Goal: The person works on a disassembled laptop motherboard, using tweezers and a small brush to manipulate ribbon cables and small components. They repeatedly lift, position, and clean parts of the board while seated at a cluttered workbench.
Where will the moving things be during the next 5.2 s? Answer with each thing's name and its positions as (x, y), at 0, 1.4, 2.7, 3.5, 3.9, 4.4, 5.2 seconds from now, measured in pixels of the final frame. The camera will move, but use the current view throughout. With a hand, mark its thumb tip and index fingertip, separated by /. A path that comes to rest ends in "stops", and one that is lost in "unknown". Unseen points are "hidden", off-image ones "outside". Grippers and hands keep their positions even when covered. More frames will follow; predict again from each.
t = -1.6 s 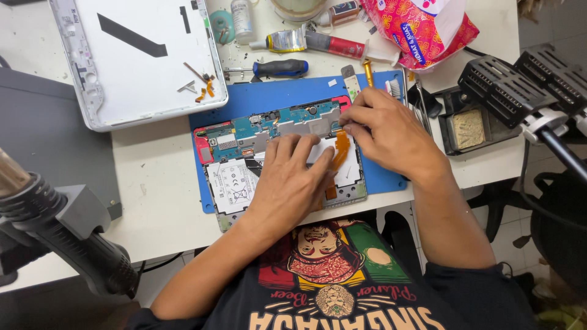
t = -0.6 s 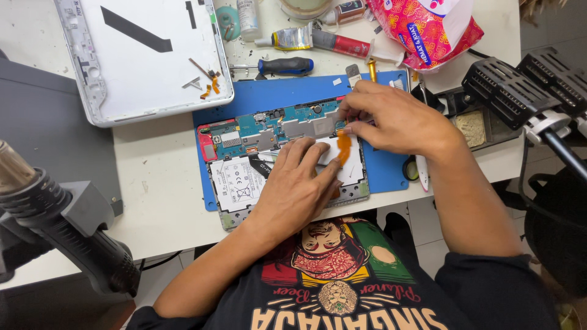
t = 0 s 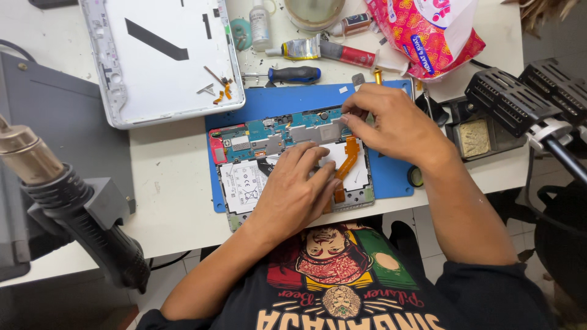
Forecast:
gold precision screwdriver: (378, 78) (382, 94) (389, 103) (340, 119) (320, 144) (318, 140) (325, 134)
dark metal tweezers: (315, 169) (310, 165) (314, 94) (296, 98) stops
left hand: (337, 179)/(336, 164) (285, 157)/(286, 148) (285, 115)/(297, 91) (300, 153)/(305, 144) (300, 154)/(306, 144) (320, 151)/(322, 136) (303, 170)/(293, 125)
right hand: (347, 117)/(344, 114) (382, 113)/(386, 97) (373, 120)/(380, 102) (330, 134)/(351, 87) (315, 153)/(319, 133) (322, 145)/(316, 135) (329, 136)/(318, 123)

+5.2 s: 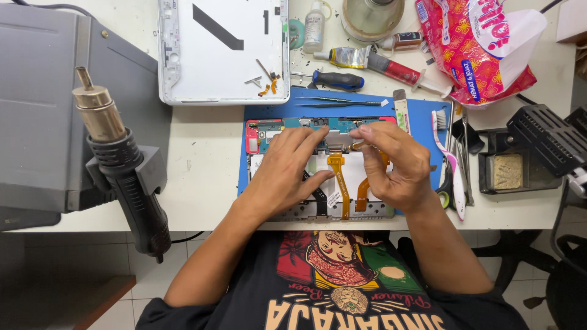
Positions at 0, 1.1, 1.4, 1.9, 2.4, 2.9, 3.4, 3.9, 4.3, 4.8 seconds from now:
gold precision screwdriver: (360, 142) (363, 140) (366, 138) (377, 132) (374, 131) (357, 132) (320, 131) (290, 133) (281, 134) (264, 143)
left hand: (329, 173)/(329, 128) (328, 172)/(327, 130) (328, 172)/(329, 132) (332, 162)/(332, 149) (326, 155)/(326, 155) (309, 150)/(315, 147) (266, 151)/(278, 138) (243, 153)/(256, 134) (237, 154)/(246, 130) (229, 153)/(240, 130)
right hand: (364, 144)/(357, 130) (359, 146)/(366, 118) (357, 145)/(369, 116) (375, 133)/(404, 100) (366, 130)/(401, 98) (345, 133)/(379, 99) (310, 133)/(323, 99) (283, 139)/(286, 106) (273, 140)/(274, 110) (257, 149)/(252, 129)

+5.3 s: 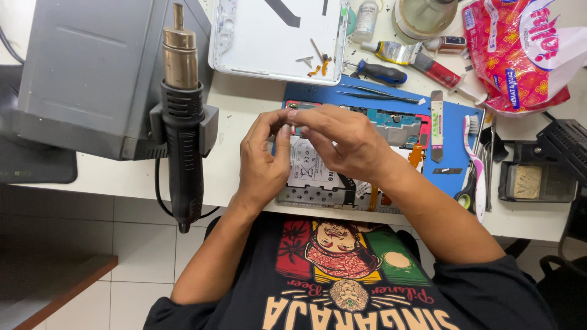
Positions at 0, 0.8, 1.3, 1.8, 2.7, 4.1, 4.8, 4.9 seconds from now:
gold precision screwdriver: (296, 126) (309, 132) (320, 126) (316, 130) (310, 136) (308, 122) (312, 116) (311, 116)
left hand: (284, 126)/(292, 113) (302, 131)/(308, 133) (309, 137)/(319, 136) (299, 140)/(310, 136) (307, 137)/(314, 140) (279, 128)/(295, 102) (260, 116)/(274, 100) (261, 116)/(274, 101)
right hand: (298, 126)/(283, 115) (308, 134)/(302, 122) (319, 131)/(297, 126) (311, 131)/(292, 124) (307, 138)/(287, 134) (304, 132)/(294, 109) (312, 124)/(306, 100) (309, 125)/(304, 97)

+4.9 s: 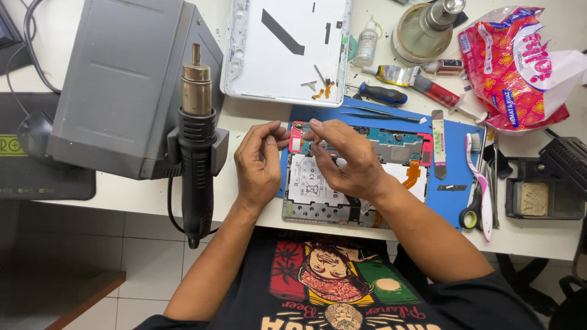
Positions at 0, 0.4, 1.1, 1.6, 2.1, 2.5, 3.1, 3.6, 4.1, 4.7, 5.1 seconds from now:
gold precision screwdriver: (315, 138) (314, 140) (312, 141) (332, 129) (328, 131) (312, 143) (288, 144) (295, 151) (290, 149) (283, 146) (284, 149)
left hand: (268, 138)/(280, 124) (269, 138)/(280, 126) (275, 138)/(285, 129) (304, 152)/(303, 151) (303, 151)/(302, 149) (272, 140)/(285, 132) (269, 143)/(283, 131) (295, 165)/(301, 156) (297, 162)/(296, 156) (267, 158)/(290, 154) (269, 158)/(290, 156)
right hand: (313, 146)/(307, 121) (312, 149)/(307, 124) (309, 150)/(305, 124) (327, 138)/(350, 99) (320, 138)/(345, 100) (304, 154)/(316, 121) (287, 160)/(275, 150) (292, 158)/(276, 155) (289, 153)/(266, 150) (287, 156)/(266, 152) (286, 158)/(267, 150)

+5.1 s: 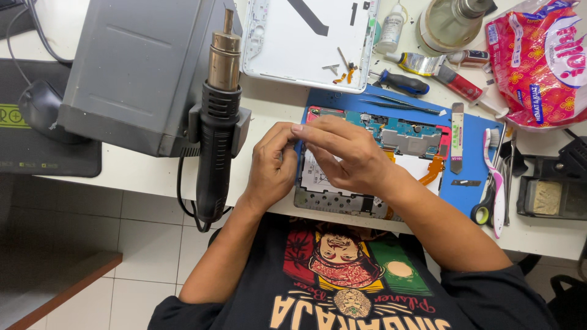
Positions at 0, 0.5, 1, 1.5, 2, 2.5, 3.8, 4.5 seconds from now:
gold precision screwdriver: (307, 132) (308, 136) (308, 133) (339, 108) (337, 110) (331, 129) (312, 164) hidden
left hand: (286, 141)/(308, 141) (288, 140)/(312, 138) (290, 141)/(311, 140) (302, 139)/(311, 138) (302, 134)/(306, 137) (289, 139)/(306, 130) (285, 159)/(306, 146) (282, 164)/(306, 150)
right hand: (308, 142)/(291, 131) (309, 142)/(296, 126) (306, 140)/(298, 116) (341, 111)/(358, 71) (338, 111)/(356, 71) (322, 138)/(328, 104) (312, 172)/(304, 149) (298, 186)/(284, 185)

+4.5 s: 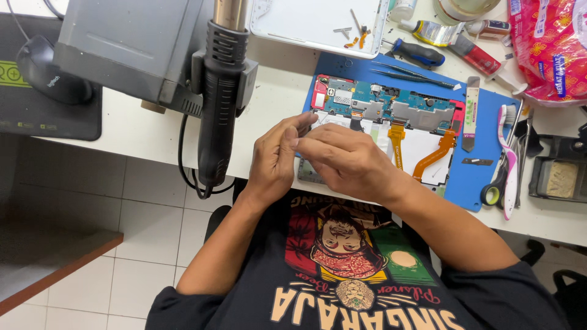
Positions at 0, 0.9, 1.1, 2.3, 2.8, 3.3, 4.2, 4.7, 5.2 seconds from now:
gold precision screwdriver: hidden hidden hidden hidden hidden hidden (391, 98) (404, 111) (386, 140)
left hand: (288, 128)/(313, 116) (320, 148)/(317, 143) (320, 147)/(318, 142) (318, 147)/(312, 143) (309, 150)/(313, 148) (287, 146)/(311, 139) (344, 121)/(340, 125) (346, 120)/(358, 116) (360, 130)/(371, 127)
right hand: (304, 149)/(289, 145) (312, 143)/(292, 139) (314, 142)/(292, 138) (308, 143)/(285, 137) (302, 145)/(280, 135) (303, 144)/(283, 128) (389, 99)/(415, 59) (396, 111)/(419, 73) (380, 149)/(380, 129)

